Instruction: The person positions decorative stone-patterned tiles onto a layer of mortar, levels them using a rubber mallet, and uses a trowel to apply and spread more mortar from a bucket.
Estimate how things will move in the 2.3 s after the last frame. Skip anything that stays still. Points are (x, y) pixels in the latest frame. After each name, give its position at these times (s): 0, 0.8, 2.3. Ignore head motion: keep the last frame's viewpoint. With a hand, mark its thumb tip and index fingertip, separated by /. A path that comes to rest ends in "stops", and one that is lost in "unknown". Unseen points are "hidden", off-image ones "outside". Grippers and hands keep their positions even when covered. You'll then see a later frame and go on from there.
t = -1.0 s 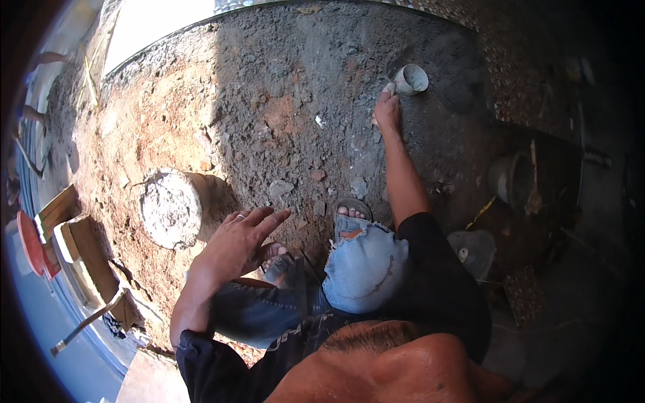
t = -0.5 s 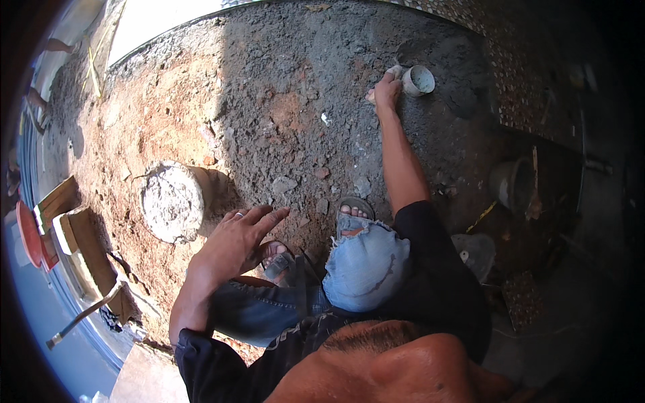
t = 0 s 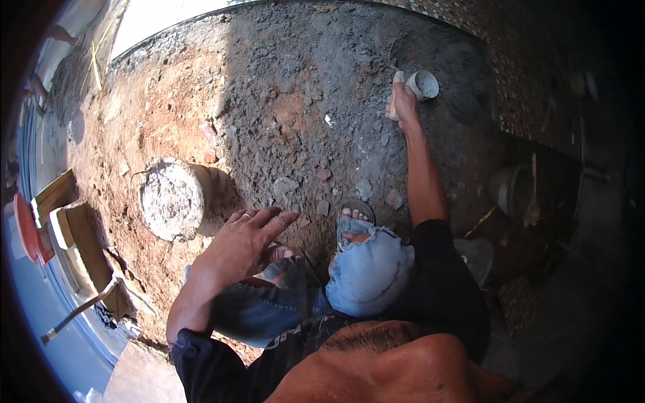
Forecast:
metal trowel with wooden handle: (400, 65) (387, 51) (384, 135)
right hand: (394, 77)/(388, 88) (378, 78)/(383, 81) (386, 149)/(386, 151)

